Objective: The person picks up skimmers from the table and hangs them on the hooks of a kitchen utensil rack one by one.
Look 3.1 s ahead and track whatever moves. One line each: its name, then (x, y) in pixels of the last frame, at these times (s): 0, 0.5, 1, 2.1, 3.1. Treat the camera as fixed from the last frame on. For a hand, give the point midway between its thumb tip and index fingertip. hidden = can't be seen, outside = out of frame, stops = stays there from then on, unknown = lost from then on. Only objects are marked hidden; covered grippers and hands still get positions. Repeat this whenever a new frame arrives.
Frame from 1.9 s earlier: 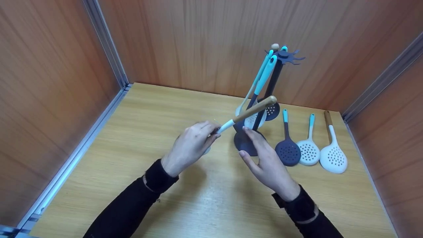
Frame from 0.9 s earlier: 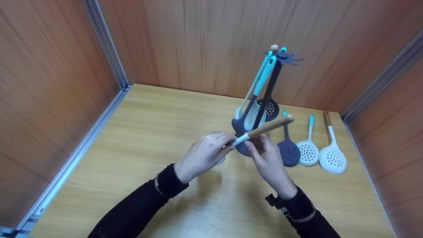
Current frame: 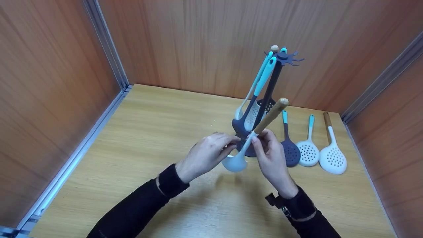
white ladle with wooden handle: (254, 134) (258, 127) (264, 120) (267, 109) (267, 105)
left hand: (236, 145) (233, 143) (230, 141) stops
right hand: (250, 134) (255, 128) (260, 122) (264, 112) (264, 106)

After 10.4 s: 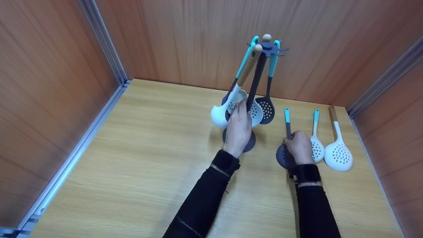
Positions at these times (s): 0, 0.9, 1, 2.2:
dark skimmer with turquoise handle: (289, 137) (289, 129) (290, 126) hidden
right hand: (284, 140) (286, 130) (287, 128) (296, 111)

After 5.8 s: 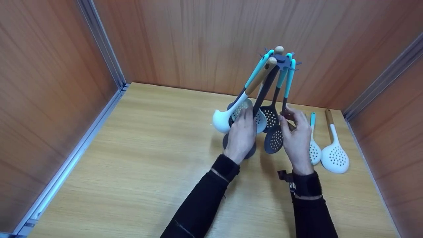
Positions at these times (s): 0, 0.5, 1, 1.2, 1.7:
dark skimmer with turquoise handle: (284, 107) (280, 107) (279, 106) (274, 103) (274, 103)
right hand: (279, 112) (275, 110) (276, 109) (282, 108) (292, 111)

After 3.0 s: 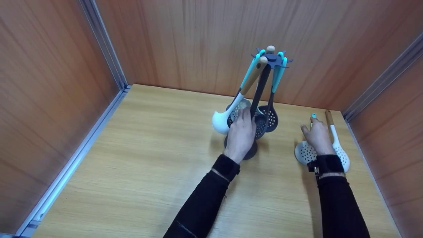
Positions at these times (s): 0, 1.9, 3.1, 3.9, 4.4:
white skimmer with turquoise handle: (308, 142) hidden (307, 132) (303, 122) (302, 117)

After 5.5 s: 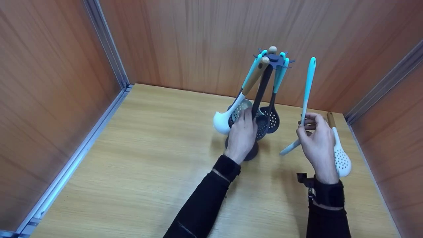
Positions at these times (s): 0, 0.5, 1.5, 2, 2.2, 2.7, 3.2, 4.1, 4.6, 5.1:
white skimmer with turquoise handle: hidden (301, 114) (295, 116) (290, 116) (286, 116) (281, 113) (276, 112) (272, 110) stops

